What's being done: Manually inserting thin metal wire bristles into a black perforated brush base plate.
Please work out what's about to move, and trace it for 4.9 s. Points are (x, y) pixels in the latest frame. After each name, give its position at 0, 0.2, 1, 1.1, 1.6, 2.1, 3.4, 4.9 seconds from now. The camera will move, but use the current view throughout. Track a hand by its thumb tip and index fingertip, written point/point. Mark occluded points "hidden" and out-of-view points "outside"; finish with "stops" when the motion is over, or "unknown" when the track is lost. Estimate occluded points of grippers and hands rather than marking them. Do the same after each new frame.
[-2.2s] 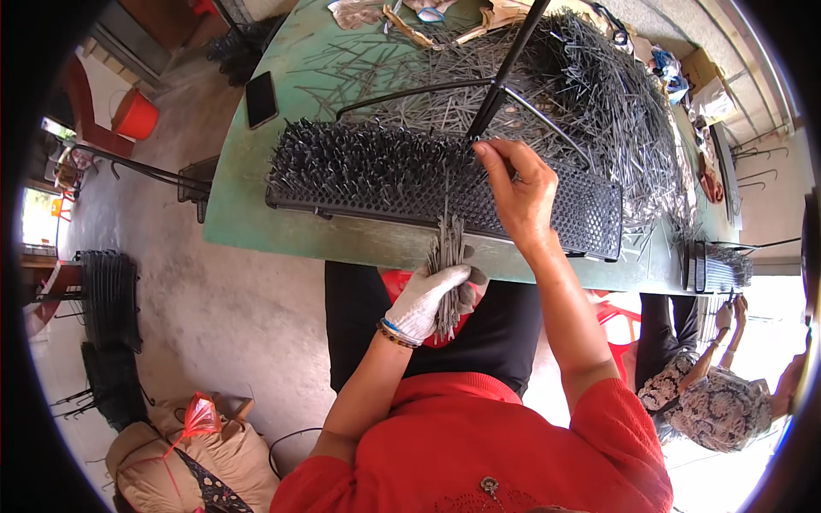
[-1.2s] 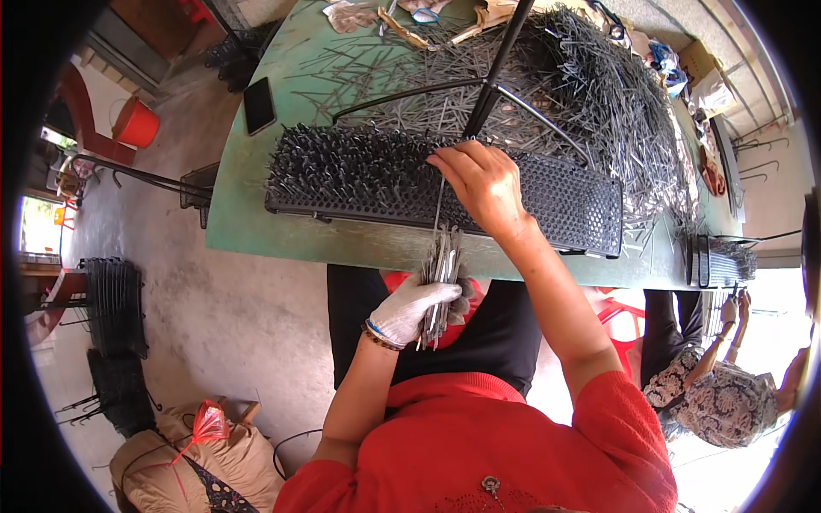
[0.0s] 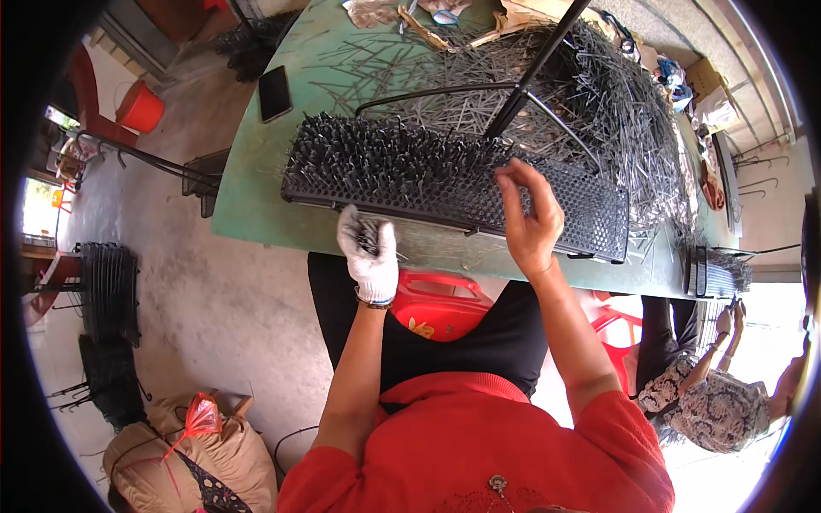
bundle of thin metal wires: (366, 236) (357, 239) (424, 297) (425, 295) (429, 253) (467, 276) (432, 285) (453, 301)
left hand: (385, 225)/(343, 209) (354, 216)/(342, 207) (426, 268)/(434, 267) (429, 265)/(439, 267) (456, 247)/(427, 216) (494, 291)/(477, 260) (428, 258)/(440, 262) (459, 279)/(468, 284)
right hand: (502, 183)/(506, 167) (500, 164)/(506, 146) (480, 168)/(481, 156) (482, 171)/(482, 157) (477, 259)/(442, 268) (494, 267)/(472, 283) (480, 292)/(472, 280) (508, 162)/(509, 150)

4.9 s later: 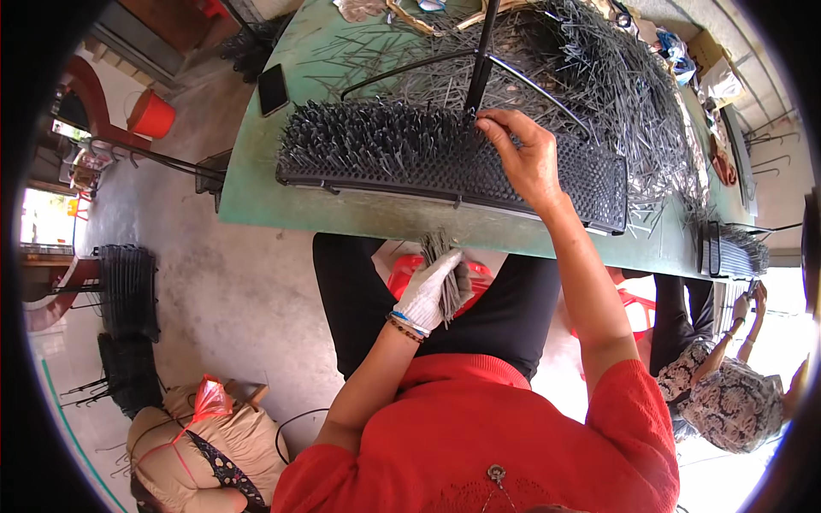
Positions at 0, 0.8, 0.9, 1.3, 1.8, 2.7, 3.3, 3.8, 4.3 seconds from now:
bundle of thin metal wires: (444, 274) (455, 270) (455, 270) (455, 270) (455, 271) (439, 263) stops
left hand: (449, 252)/(459, 256) (468, 264)/(473, 259) (469, 264)/(473, 257) (470, 265)/(474, 258) (470, 264)/(477, 258) (452, 250)/(462, 258) (446, 246)/(458, 254) stops
right hand: (482, 128)/(483, 117) (471, 131)/(470, 119) (466, 134)/(464, 122) (465, 138)/(460, 121) (470, 145)/(463, 127) (461, 179)/(469, 191) (469, 157)/(468, 160) (450, 199)/(453, 195) (475, 123)/(476, 113)

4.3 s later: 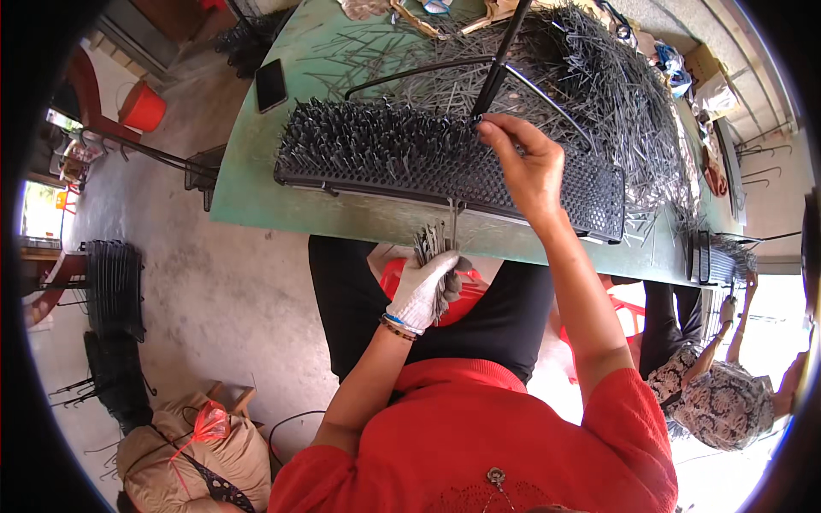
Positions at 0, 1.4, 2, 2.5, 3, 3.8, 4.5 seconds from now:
bundle of thin metal wires: (436, 269) (438, 264) (442, 268) (443, 269) (442, 268) (454, 276) (446, 267)
left hand: (450, 251)/(456, 262) (453, 248)/(463, 263) (456, 254)/(466, 266) (458, 256)/(466, 267) (458, 253)/(467, 266) (470, 266)/(473, 260) (466, 256)/(465, 260)
right hand: (486, 132)/(486, 121) (460, 193)/(460, 191) (481, 134)/(486, 122) (468, 148)/(474, 136) (461, 191)/(464, 178) (478, 148)/(481, 138) (461, 202)/(460, 203)

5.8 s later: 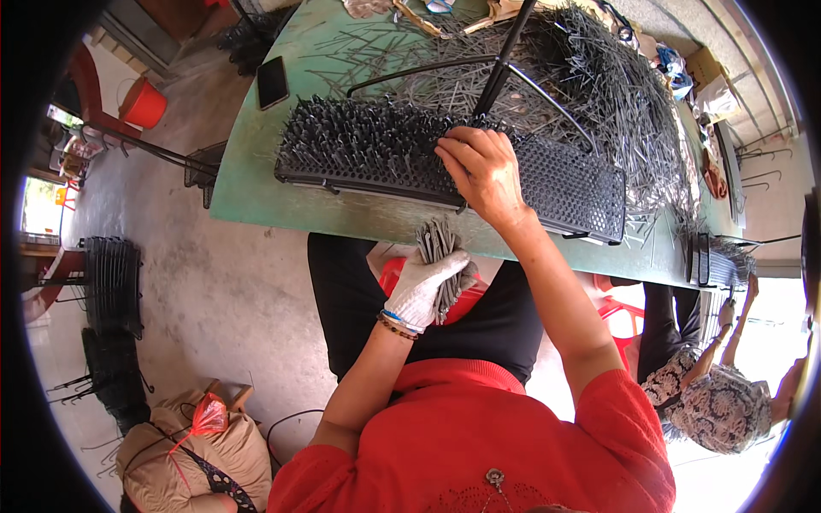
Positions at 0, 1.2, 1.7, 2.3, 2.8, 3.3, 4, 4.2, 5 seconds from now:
few thin metal wires: hidden hidden hidden hidden hidden hidden (458, 196) (451, 161) (437, 150)
right hand: (446, 155)/(447, 142) (461, 130)/(468, 125) (440, 149)/(443, 136) (445, 189)/(450, 178) (468, 134)/(472, 122) (454, 157)/(457, 145) (458, 156)/(464, 159) (462, 126)/(465, 129) (445, 123)/(455, 119)

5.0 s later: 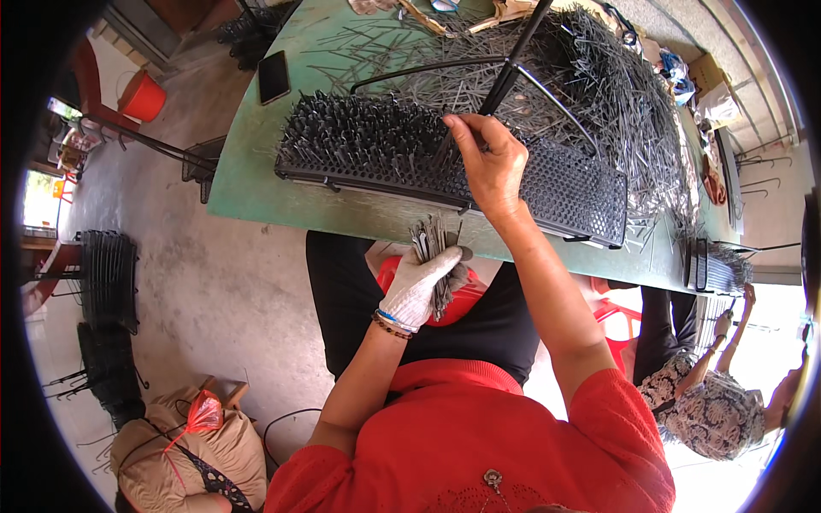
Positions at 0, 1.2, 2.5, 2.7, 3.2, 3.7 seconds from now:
right hand: (450, 123)/(460, 119) (446, 128)/(456, 124) (448, 133)/(458, 130) (442, 135)/(451, 132) (439, 148)/(445, 141) (433, 151)/(439, 141)

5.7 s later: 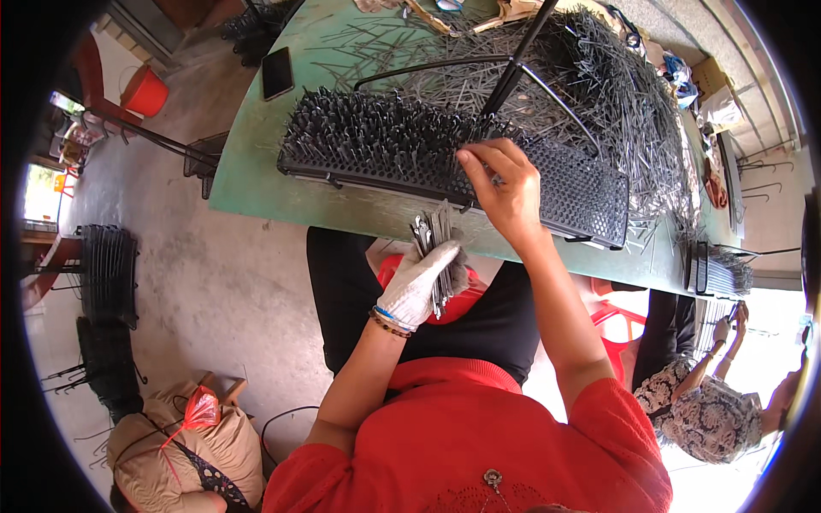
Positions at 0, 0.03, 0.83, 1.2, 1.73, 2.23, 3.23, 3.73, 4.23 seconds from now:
few thin metal wires: hidden hidden hidden hidden hidden (447, 200) (430, 149) hidden hidden
left hand: (450, 247)/(457, 241) (450, 246)/(456, 241) (444, 249)/(452, 245) (446, 249)/(450, 240) (444, 247)/(450, 242) (437, 237)/(442, 233) (444, 250)/(450, 248) stops
right hand: (462, 160)/(470, 151) (460, 166)/(468, 159) (448, 136)/(451, 128) (432, 144)/(435, 136) (424, 168)/(430, 159) (447, 174)/(448, 175) (438, 145)/(442, 136) (425, 155)/(430, 152) (427, 167)/(435, 156)

